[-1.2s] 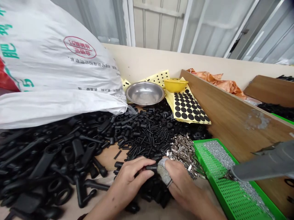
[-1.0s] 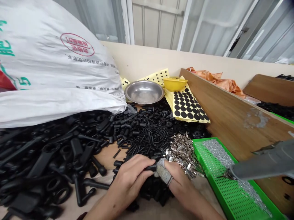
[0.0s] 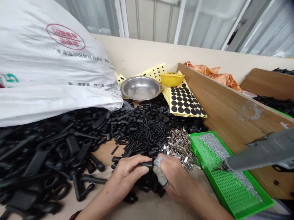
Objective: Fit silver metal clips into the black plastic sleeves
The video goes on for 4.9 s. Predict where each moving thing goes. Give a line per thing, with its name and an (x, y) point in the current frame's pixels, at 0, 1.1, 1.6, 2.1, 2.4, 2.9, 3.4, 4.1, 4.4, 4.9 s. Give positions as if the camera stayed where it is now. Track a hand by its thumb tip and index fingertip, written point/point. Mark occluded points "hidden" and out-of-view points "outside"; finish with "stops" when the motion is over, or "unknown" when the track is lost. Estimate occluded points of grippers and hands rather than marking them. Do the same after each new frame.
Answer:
black plastic sleeve: (148, 164) (147, 167) (150, 168) (155, 167) (154, 165) hidden hidden hidden hidden hidden
left hand: (147, 166)/(153, 164) (146, 169)/(152, 166) (149, 170)/(155, 166) (155, 169)/(160, 167) (149, 166)/(155, 163) (117, 147)/(121, 148) (130, 131)/(136, 132) (148, 148)/(151, 144) (148, 149)/(151, 144) (146, 152)/(149, 147)
right hand: (160, 175)/(160, 179) (161, 173)/(162, 179) (164, 172)/(163, 178) (173, 171)/(168, 174) (168, 153)/(162, 155) (161, 145)/(157, 144) (156, 135)/(158, 140) (159, 137)/(159, 143) (157, 147)/(151, 145) (172, 164)/(153, 155)

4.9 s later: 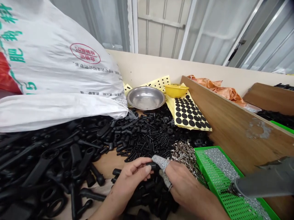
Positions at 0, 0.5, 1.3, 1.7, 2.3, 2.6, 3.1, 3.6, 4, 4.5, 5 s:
black plastic sleeve: (152, 166) (155, 178) (153, 178) (153, 178) (152, 177) (150, 173) hidden hidden hidden hidden hidden
black plastic sleeve: hidden hidden hidden hidden hidden hidden hidden (135, 140) (145, 145) (148, 154) (149, 159)
left hand: (151, 167)/(153, 161) (156, 181)/(162, 180) (153, 182)/(158, 176) (152, 182)/(157, 177) (151, 179)/(155, 174) (145, 178)/(151, 173) (123, 149)/(130, 147) (133, 144)/(138, 139) (148, 146)/(149, 145) (147, 151)/(145, 150) (150, 158)/(151, 157)
right hand: (177, 183)/(157, 170) (174, 186)/(160, 181) (171, 189)/(164, 193) (165, 187)/(166, 197) (167, 185)/(161, 191) (165, 169)/(160, 170) (157, 153)/(151, 151) (156, 151)/(149, 148) (157, 156)/(148, 151) (158, 161)/(154, 152) (157, 167)/(150, 163)

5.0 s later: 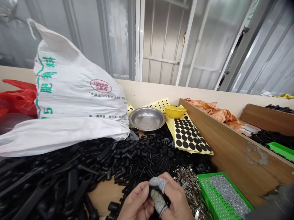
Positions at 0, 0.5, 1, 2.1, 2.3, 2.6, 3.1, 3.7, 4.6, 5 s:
black plastic sleeve: (151, 189) (151, 196) (152, 212) (151, 217) (148, 212) (142, 215) hidden hidden hidden hidden
black plastic sleeve: hidden hidden hidden hidden hidden hidden hidden (138, 178) (151, 190) (153, 194)
left hand: (152, 188)/(153, 187) (150, 192)/(153, 190) (151, 201)/(153, 209) (150, 219)/(156, 218) (148, 214)/(152, 213) (144, 218)/(147, 213) (117, 177)/(124, 173) (134, 181)/(139, 174) (149, 189)/(151, 184) (151, 193)/(153, 191)
right hand: (159, 200)/(152, 195) (164, 204)/(153, 196) outside outside outside (159, 193)/(155, 196) (149, 183)/(145, 180) (156, 179)/(151, 179) (164, 197)/(156, 186) (171, 206)/(156, 190)

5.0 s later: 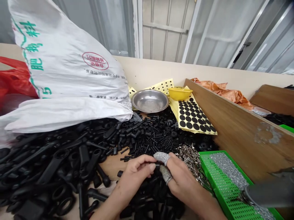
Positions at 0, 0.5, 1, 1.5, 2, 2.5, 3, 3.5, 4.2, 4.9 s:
black plastic sleeve: (156, 166) (154, 171) (155, 173) (154, 174) (153, 172) hidden hidden hidden hidden hidden
black plastic sleeve: hidden hidden hidden hidden hidden hidden (131, 144) (153, 163) (154, 167) (154, 170)
left hand: (154, 165)/(156, 163) (154, 169)/(156, 168) (153, 174)/(156, 172) (152, 175)/(154, 170) (153, 175)/(156, 171) (131, 156)/(135, 154) (132, 147)/(134, 146) (152, 162)/(155, 163) (154, 162)/(157, 165) (152, 172)/(158, 171)
right hand: (173, 175)/(159, 162) (174, 182)/(162, 179) (168, 184)/(162, 189) (169, 180)/(164, 187) (163, 171)/(164, 181) (163, 154)/(160, 154) (169, 162)/(161, 159) (167, 170)/(159, 170) (165, 170)/(162, 174) (166, 180)/(165, 186)

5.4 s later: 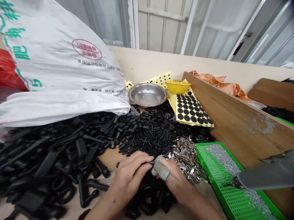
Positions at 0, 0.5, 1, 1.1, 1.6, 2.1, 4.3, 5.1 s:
black plastic sleeve: (151, 163) (149, 162) (145, 164) (146, 167) hidden hidden hidden hidden
black plastic sleeve: hidden hidden hidden hidden hidden (147, 148) (152, 167) (148, 166)
left hand: (148, 165)/(155, 162) (147, 165)/(150, 160) (143, 168)/(146, 165) (145, 170)/(148, 166) (122, 147)/(129, 144) (148, 146)/(147, 143) (153, 170)/(152, 167) (147, 168)/(151, 163)
right hand: (161, 167)/(160, 176) (160, 170)/(158, 177) (155, 156)/(155, 161) (156, 151)/(154, 152) (159, 145)/(156, 148) (158, 150)/(156, 148) (157, 176)/(157, 179) (163, 152)/(158, 153)

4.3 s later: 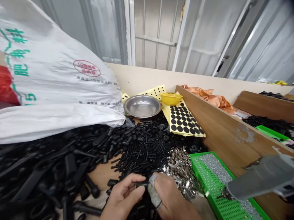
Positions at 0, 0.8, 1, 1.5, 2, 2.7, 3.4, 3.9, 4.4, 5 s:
black plastic sleeve: hidden hidden hidden hidden (122, 154) (140, 163) (143, 172) (141, 179) (143, 188) (141, 192)
left hand: (144, 188)/(144, 184) (138, 187)/(143, 180) (119, 171)/(126, 166) (113, 162)/(119, 159) (121, 158)/(124, 153) (139, 165)/(141, 162) (140, 173)/(143, 169) (137, 178)/(141, 174) (140, 191)/(147, 183) (138, 185)/(144, 187)
right hand: (148, 195)/(148, 199) (155, 167)/(150, 169) (149, 167)/(144, 166) (149, 165)/(143, 164) (156, 161)/(150, 162) (157, 173)/(143, 163) (157, 174)/(148, 168) (152, 182)/(149, 193) (150, 185)/(152, 200) (154, 192)/(152, 207)

